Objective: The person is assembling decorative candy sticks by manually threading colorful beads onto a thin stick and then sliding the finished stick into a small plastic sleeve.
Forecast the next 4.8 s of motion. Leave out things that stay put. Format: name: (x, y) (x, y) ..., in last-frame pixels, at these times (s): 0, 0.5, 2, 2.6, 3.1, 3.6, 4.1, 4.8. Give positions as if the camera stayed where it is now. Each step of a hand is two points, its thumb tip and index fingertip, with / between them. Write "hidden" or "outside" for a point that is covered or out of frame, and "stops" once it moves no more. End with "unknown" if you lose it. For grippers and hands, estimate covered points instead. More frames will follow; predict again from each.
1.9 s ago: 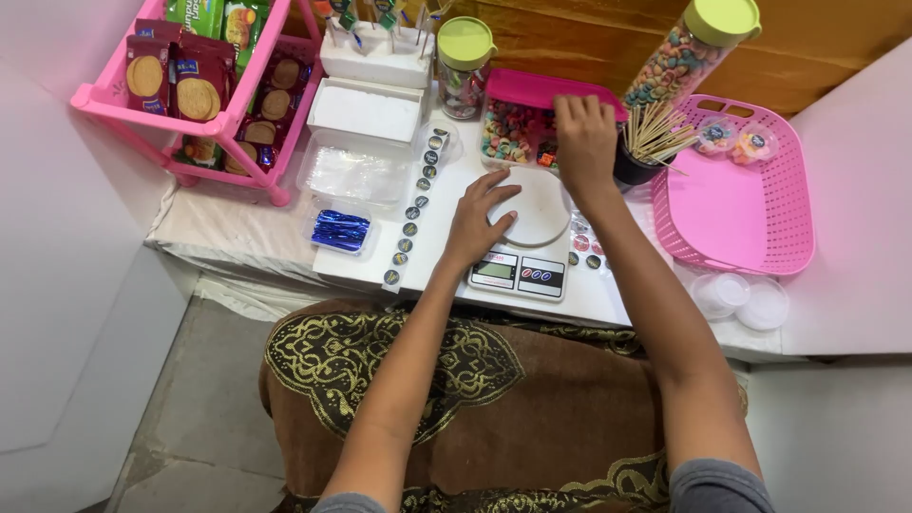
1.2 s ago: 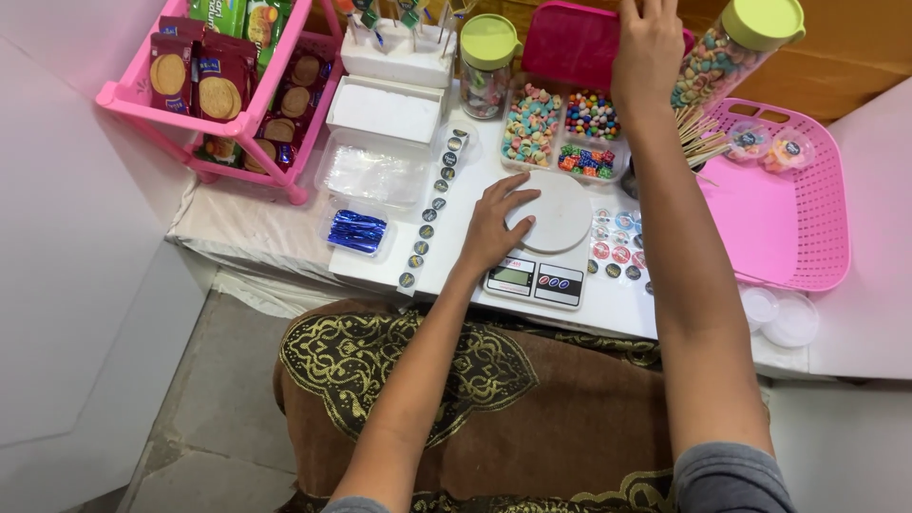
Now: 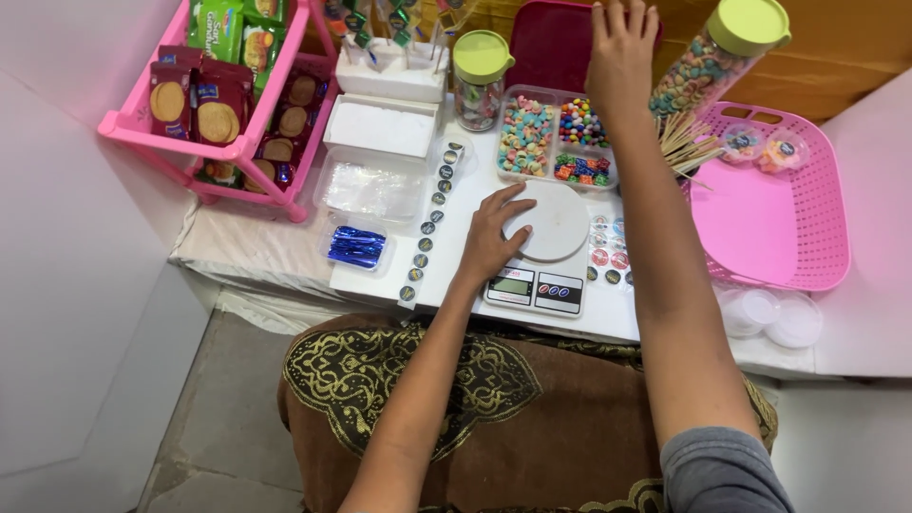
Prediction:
dark pink container lid: (573, 47) (584, 50) (591, 98) stops
thin wooden stick: hidden hidden (769, 186) (781, 187) (727, 202) (747, 208) (636, 235) (552, 248)
blue cube bead: hidden hidden hidden hidden hidden hidden (549, 205) (520, 222)
left hand: (530, 233)/(535, 206) (528, 235)/(533, 207) (525, 242)/(529, 212) (570, 178)/(571, 163) (570, 179)/(573, 168) (572, 170)/(572, 165) (548, 215)/(559, 197) (513, 225)/(526, 218)
right hand: (603, 45)/outside (593, 81)/(609, 28) (772, 166)/(780, 176) (799, 172)/(800, 183) (753, 216)/(752, 202) (768, 232)/(761, 226) (667, 256)/(652, 235) (579, 269)/(569, 269)

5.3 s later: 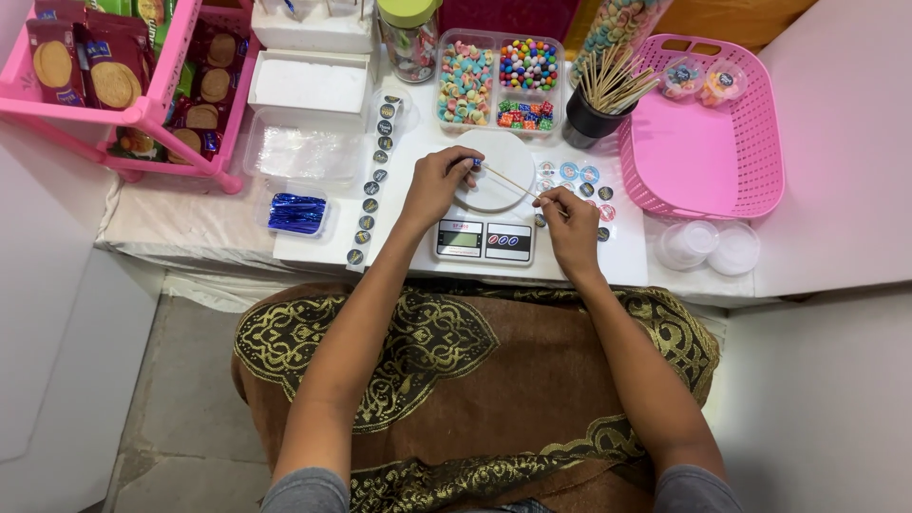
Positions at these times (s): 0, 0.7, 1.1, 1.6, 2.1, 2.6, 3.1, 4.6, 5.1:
blue cube bead: (475, 164) (476, 163) (478, 167) (483, 179) (494, 189) (500, 192) (501, 192) (518, 189) (520, 191)
left hand: (468, 163)/(483, 160) (472, 171)/(479, 156) (481, 181)/(477, 160) (480, 192)/(480, 174) (491, 201)/(491, 184) (497, 203)/(496, 185) (497, 203)/(496, 185) (515, 105)/(518, 110) (511, 104)/(516, 109)
right hand: (543, 202)/(533, 204) (534, 209)/(525, 210) (527, 210)/(520, 210) (543, 200)/(532, 201) (533, 197)/(528, 198) (529, 195)/(528, 194) (529, 196)/(529, 194) (509, 198)/(510, 186) (512, 202)/(513, 191)

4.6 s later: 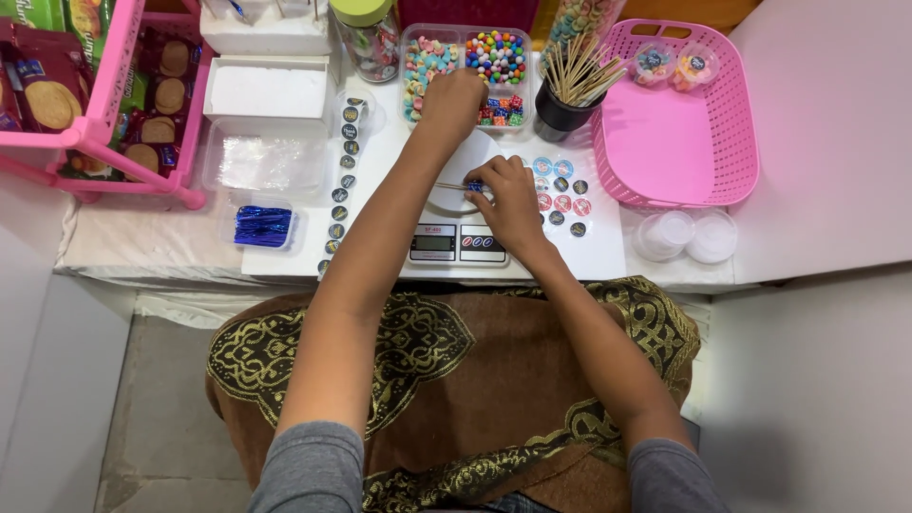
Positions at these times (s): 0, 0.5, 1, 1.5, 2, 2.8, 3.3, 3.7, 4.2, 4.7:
thin wooden stick: (469, 187) (470, 189) (472, 189) (484, 185) (465, 184) (461, 196) (460, 199) (462, 201) stops
blue cube bead: (476, 187) (479, 189) (481, 187) (484, 184) (476, 187) (470, 197) (467, 200) (471, 203) (469, 206) (464, 206)
orange cube bead: hidden hidden hidden (469, 102) (422, 168) (422, 185) (422, 190) (425, 187) (429, 193) (438, 201)
left hand: (472, 101)/(476, 106) (468, 100)/(474, 104) (468, 106)/(473, 110) (468, 105)/(472, 99) (417, 168)/(427, 160) (416, 177)/(437, 180) (420, 182)/(434, 179) (426, 191)/(437, 174) (432, 199)/(439, 183) (442, 208)/(446, 192)

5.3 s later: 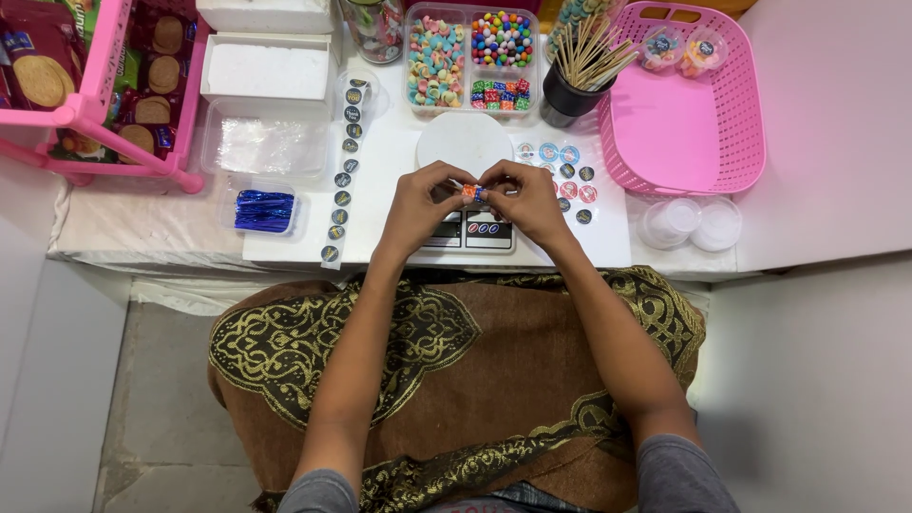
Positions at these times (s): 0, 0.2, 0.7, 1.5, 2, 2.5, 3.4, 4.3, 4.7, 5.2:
thin wooden stick: (477, 192) (478, 191) (478, 190) (479, 190) (482, 184) (487, 184) stops
blue cube bead: (480, 192) (482, 191) (482, 190) (484, 190) (489, 186) (494, 184) stops
orange cube bead: (469, 191) (471, 189) (471, 188) (471, 188) (476, 183) (481, 183) stops
left hand: (473, 204)/(474, 184) (475, 204)/(473, 181) (469, 199)/(472, 181) (472, 197)/(473, 176) (465, 184)/(461, 153) (467, 138)/(465, 127) (511, 101)/(501, 86) (497, 86)/(502, 85) (501, 86)/(506, 80) (499, 113)/(504, 96)
right hand: (485, 198)/(480, 184) (486, 195)/(483, 184) (489, 193)/(485, 184) (486, 195)/(484, 183) (487, 200)/(486, 179) (491, 195)/(490, 177) (495, 195)/(498, 180) stops

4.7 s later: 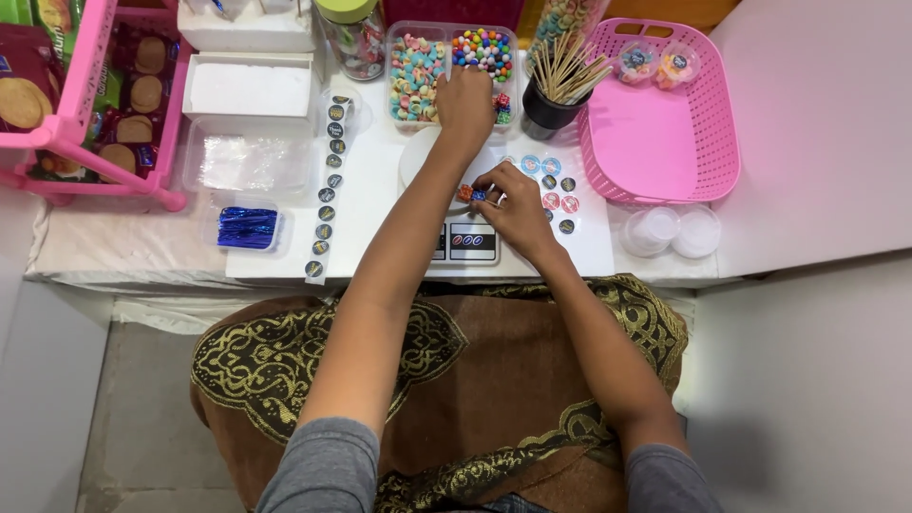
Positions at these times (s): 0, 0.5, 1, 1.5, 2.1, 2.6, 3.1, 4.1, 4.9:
thin wooden stick: (475, 195) (468, 196) (464, 201) (464, 202) (465, 202) (463, 201) (463, 201) (460, 201) (455, 201)
blue cube bead: hidden (468, 114) (423, 177) (425, 186) (430, 186) (433, 187) (434, 187) (436, 193) (442, 200)
left hand: (477, 99)/(481, 93) (472, 126)/(475, 110) (427, 185)/(429, 166) (427, 186)/(434, 178) (429, 185)/(439, 176) (433, 189)/(440, 174) (434, 194)/(440, 174) (440, 198)/(443, 182) (448, 203)/(446, 190)
right hand: (475, 207)/(475, 192) (474, 210)/(473, 194) (466, 210)/(467, 195) (469, 211)/(468, 197) (467, 209)/(466, 196) (466, 207)/(466, 196) (466, 208)/(465, 194) (466, 204)/(461, 197) (461, 209)/(455, 203)

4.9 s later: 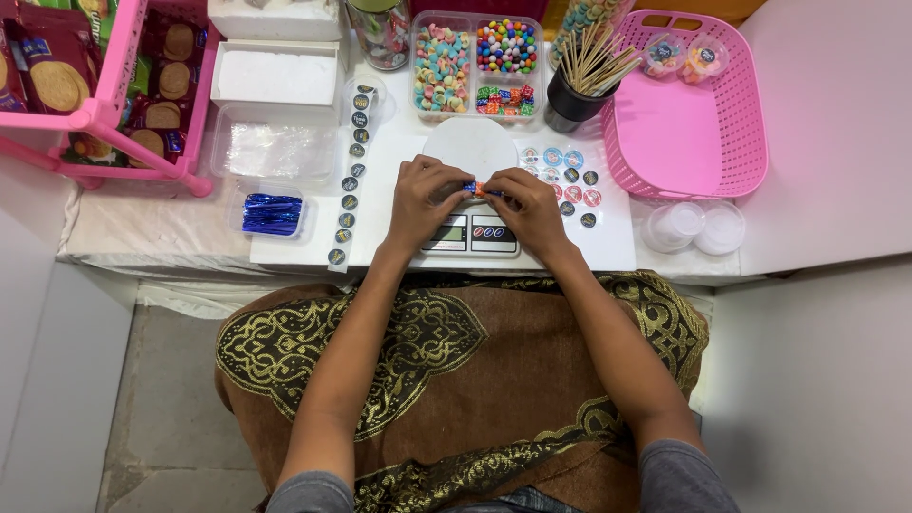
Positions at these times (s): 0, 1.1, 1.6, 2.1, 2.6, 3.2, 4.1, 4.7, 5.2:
left hand: (474, 190)/(473, 178) (473, 189)/(473, 177) (473, 191)/(473, 178) (474, 190)/(472, 178) (472, 188)/(471, 177) (472, 187)/(474, 177) (473, 187)/(476, 177) (478, 191)/(477, 178) (509, 121)/(508, 107)
right hand: (487, 197)/(482, 190) (495, 194)/(490, 183) (487, 194)/(491, 182) (495, 203)/(494, 181) (501, 191)/(498, 182) (501, 193)/(493, 185) (500, 191)/(493, 185) (496, 193)/(492, 180) (496, 190)/(497, 177)

